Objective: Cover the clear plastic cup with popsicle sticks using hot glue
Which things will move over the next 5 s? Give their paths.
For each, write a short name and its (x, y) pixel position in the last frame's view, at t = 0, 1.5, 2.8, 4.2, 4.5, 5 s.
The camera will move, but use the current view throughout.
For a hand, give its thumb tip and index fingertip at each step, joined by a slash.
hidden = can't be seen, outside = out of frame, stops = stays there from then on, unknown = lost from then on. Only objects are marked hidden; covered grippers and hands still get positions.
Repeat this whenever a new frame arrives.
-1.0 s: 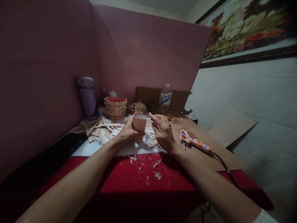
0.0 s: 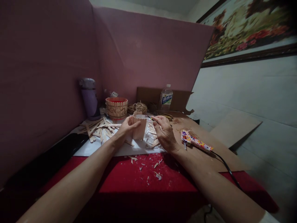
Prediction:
clear plastic cup partly covered with popsicle sticks: hidden (137, 127) (140, 126) (136, 124) (137, 123) (138, 120)
right hand: (154, 122)/(150, 117) (143, 135)/(135, 124) (159, 119)/(153, 117) (156, 120)/(153, 112) (160, 118)/(154, 116) (151, 125)/(146, 118)

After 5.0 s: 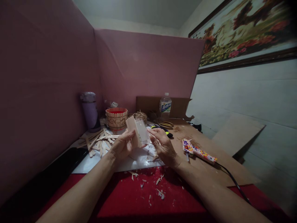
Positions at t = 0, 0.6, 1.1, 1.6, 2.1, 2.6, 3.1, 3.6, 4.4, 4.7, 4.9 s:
left hand: (136, 130)/(139, 125) (141, 133)/(136, 125) (144, 139)/(135, 127) unknown
right hand: (151, 137)/(146, 129) (153, 134)/(148, 128) (157, 130)/(151, 130) (168, 123)/(166, 126) (162, 133)/(162, 135) (160, 143)/(160, 144) (167, 135)/(163, 136) (168, 132)/(164, 132) (168, 142)/(166, 145) (167, 140)/(165, 143) (165, 134)/(164, 137)

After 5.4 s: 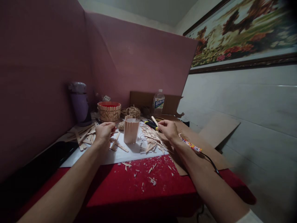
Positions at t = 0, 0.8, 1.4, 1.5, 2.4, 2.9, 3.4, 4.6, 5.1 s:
clear plastic cup partly covered with popsicle sticks: (131, 130) (131, 130) (131, 130) (131, 130) (131, 130) (131, 129) (128, 123) (133, 127) (133, 127)
floral patterned hot glue gun: (189, 144) (189, 144) (189, 144) (189, 144) (189, 144) (189, 144) (182, 141) (153, 136) (148, 138)
wooden popsicle stick: (156, 123) (155, 133) (146, 128) (146, 132) hidden hidden hidden hidden hidden
left hand: (116, 125)/(115, 125) (115, 133)/(114, 136) (147, 133)/(143, 135) (149, 134)/(143, 139) (117, 118)/(113, 115) (136, 137)/(128, 120) (133, 126)/(131, 120) (133, 125)/(138, 123) (132, 124)/(138, 122)
right hand: (158, 125)/(156, 125) (154, 128)/(154, 132) (149, 124)/(146, 127) (149, 123)/(148, 128) (158, 126)/(158, 131) (173, 118)/(171, 125) (182, 144)/(182, 144) (154, 148)/(170, 162) (152, 150)/(169, 163)

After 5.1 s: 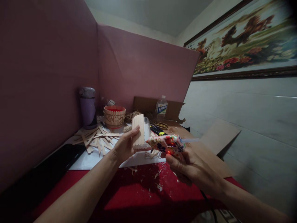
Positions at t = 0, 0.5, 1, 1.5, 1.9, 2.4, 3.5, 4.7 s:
clear plastic cup partly covered with popsicle sticks: (141, 132) (141, 132) (141, 132) (142, 132) (142, 133) (143, 134) (145, 135) (146, 136)
floral patterned hot glue gun: (168, 144) (169, 145) (169, 145) (169, 145) (169, 145) (170, 144) (174, 141) (177, 139)
left hand: (140, 129)/(145, 127) (140, 129)/(145, 127) (141, 129)/(145, 127) (141, 129)/(146, 128) (142, 131)/(147, 129) (144, 132)/(148, 130) (145, 132)/(149, 131) (146, 134)/(150, 133)
right hand: (164, 155)/(178, 168) (164, 156)/(180, 167) (165, 156)/(179, 167) (164, 157)/(179, 167) (164, 158)/(177, 168) (165, 156)/(177, 167) (167, 154)/(181, 169) (168, 150)/(184, 165)

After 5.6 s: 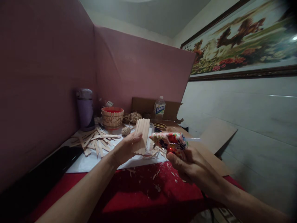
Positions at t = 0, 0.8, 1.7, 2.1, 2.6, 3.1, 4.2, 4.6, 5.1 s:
clear plastic cup partly covered with popsicle sticks: (143, 137) (145, 139) (147, 140) stops
floral patterned hot glue gun: (171, 141) (173, 138) (175, 135) (177, 134) stops
left hand: (143, 134)/(148, 134) (144, 136)/(149, 135) (146, 139)/(152, 136) stops
right hand: (164, 153)/(180, 167) (167, 148)/(178, 161) (171, 145)/(187, 160) (171, 143)/(188, 159) (171, 143)/(189, 159) (172, 142)/(188, 158) (172, 142)/(185, 157) stops

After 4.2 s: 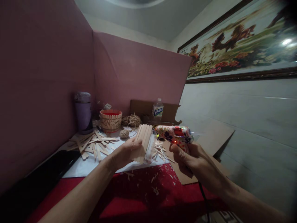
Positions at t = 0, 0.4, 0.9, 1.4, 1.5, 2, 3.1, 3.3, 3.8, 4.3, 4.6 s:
clear plastic cup partly covered with popsicle sticks: (145, 144) (145, 143) (145, 144) (144, 143) (144, 143) (143, 142) (138, 136) (138, 136) (135, 133) stops
floral patterned hot glue gun: (175, 134) (174, 135) (175, 134) (174, 133) (173, 133) (171, 137) hidden hidden (188, 150) stops
wooden popsicle stick: hidden hidden hidden hidden hidden hidden hidden hidden hidden (148, 146) (152, 129)
left hand: (143, 141)/(151, 139) (143, 141)/(152, 140) (144, 142)/(151, 140) (142, 140)/(150, 139) (141, 139)/(150, 139) (141, 137)/(150, 137) (136, 131)/(142, 131) (136, 131)/(142, 130) (133, 130)/(138, 127) stops
right hand: (170, 144)/(182, 160) (168, 144)/(184, 160) (169, 144)/(183, 161) (170, 143)/(177, 157) (169, 143)/(178, 159) (167, 146)/(178, 164) unknown

